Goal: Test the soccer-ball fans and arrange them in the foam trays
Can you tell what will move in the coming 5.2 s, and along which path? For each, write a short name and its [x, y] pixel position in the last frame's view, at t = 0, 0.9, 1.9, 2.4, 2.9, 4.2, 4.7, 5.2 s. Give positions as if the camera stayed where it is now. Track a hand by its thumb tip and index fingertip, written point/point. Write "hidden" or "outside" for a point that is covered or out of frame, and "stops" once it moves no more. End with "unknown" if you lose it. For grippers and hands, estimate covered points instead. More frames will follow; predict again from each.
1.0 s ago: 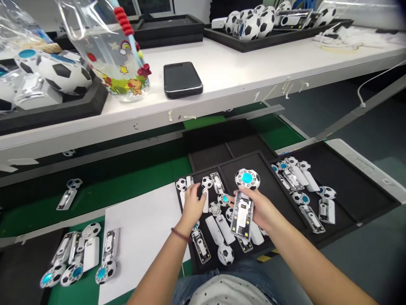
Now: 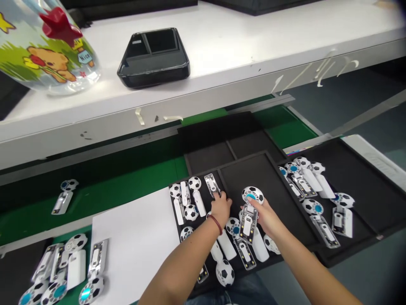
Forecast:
soccer-ball fan: [249, 213] [216, 187] [218, 192] stops
soccer-ball fan: [216, 191] [209, 196] stops
soccer-ball fan: [193, 252] [193, 252] [193, 252] [195, 257] hidden [191, 261] stops
soccer-ball fan: [223, 239] [223, 239] [232, 240] [218, 242] [216, 250] [216, 255] [215, 251] [215, 251]
soccer-ball fan: [220, 261] [220, 261] [213, 260] [204, 253] [204, 253] [206, 271] [204, 263] [204, 263]
soccer-ball fan: [241, 242] [241, 242] [241, 242] [241, 242] [241, 242] [229, 238] [232, 256] [229, 257]
soccer-ball fan: [258, 241] [258, 241] [258, 241] [258, 241] [258, 241] [258, 241] [253, 236] [238, 247]
left hand: [225, 207]/[229, 202] [212, 218]/[215, 207] [232, 284]/[223, 256] [199, 252]/[193, 234] unknown
right hand: [247, 198]/[250, 196] [212, 182]/[216, 174] [233, 257]/[235, 243] [225, 263]/[225, 240] [220, 277]/[221, 251] [231, 248]/[224, 229] [253, 254]/[248, 236] [241, 254]/[237, 235]

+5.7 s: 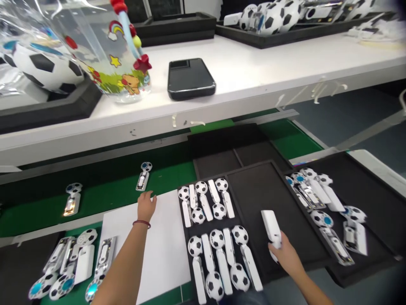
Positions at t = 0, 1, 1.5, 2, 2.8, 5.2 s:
soccer-ball fan: [273, 235] [239, 193] stops
soccer-ball fan: [144, 176] [172, 200] outside hidden outside [247, 185]
soccer-ball fan: [101, 269] [101, 269] [101, 269] [101, 269] [101, 269] [197, 258]
left hand: [156, 194]/[153, 191] [174, 207]/[171, 196] outside/[157, 245] unknown
right hand: [271, 240]/[277, 229] [187, 183]/[194, 161] [89, 271]/[126, 204] unknown

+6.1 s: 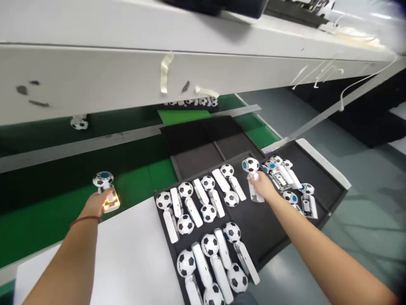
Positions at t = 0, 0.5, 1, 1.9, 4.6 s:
soccer-ball fan: [253, 178] [268, 185] [260, 183] [246, 180] [246, 180]
soccer-ball fan: [107, 191] [143, 231] [168, 242] [190, 257] [251, 173]
soccer-ball fan: outside outside outside outside [181, 235]
left hand: [118, 191]/[112, 194] [157, 256]/[143, 229] outside/[168, 261] unknown
right hand: [247, 179]/[250, 175] [250, 162]/[252, 162] unknown

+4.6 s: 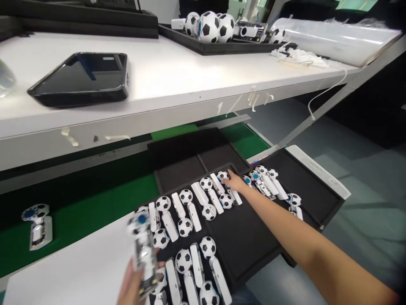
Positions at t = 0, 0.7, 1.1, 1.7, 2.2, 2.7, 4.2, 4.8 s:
soccer-ball fan: [143, 250] [241, 184] hidden hidden hidden [240, 189] stops
soccer-ball fan: [39, 225] [39, 225] [39, 225] [58, 222] outside outside hidden hidden
left hand: [154, 253]/[156, 240] [170, 217]/[170, 214] [44, 263]/[37, 261] outside outside/[1, 276] outside unknown
right hand: [222, 178]/[224, 170] [245, 192]/[246, 185] [208, 196]/[208, 184] [58, 228]/[75, 209] [0, 262]/[2, 264] outside unknown

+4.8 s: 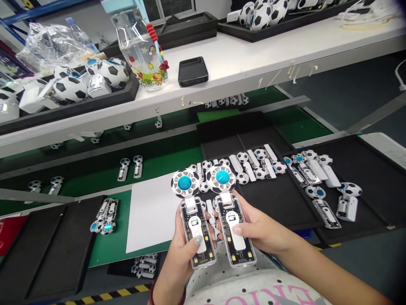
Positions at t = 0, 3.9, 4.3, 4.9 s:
soccer-ball fan: [230, 215] [253, 200] hidden hidden
soccer-ball fan: [138, 166] [138, 166] [138, 166] [134, 140]
soccer-ball fan: [124, 169] [124, 169] [124, 169] [149, 154]
right hand: [235, 230]/[218, 190] [219, 187]/[212, 186] [173, 166]/[173, 163] [169, 153]/[171, 155]

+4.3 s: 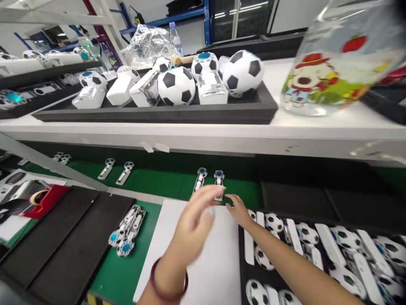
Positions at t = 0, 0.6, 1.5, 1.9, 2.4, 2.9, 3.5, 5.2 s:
soccer-ball fan: [219, 184] [226, 186] outside hidden hidden hidden hidden hidden
soccer-ball fan: [200, 180] [209, 185] outside hidden hidden hidden hidden hidden
left hand: [205, 207]/[209, 196] [213, 183]/[211, 181] outside unknown
right hand: [225, 201]/[225, 195] [224, 181]/[223, 181] unknown

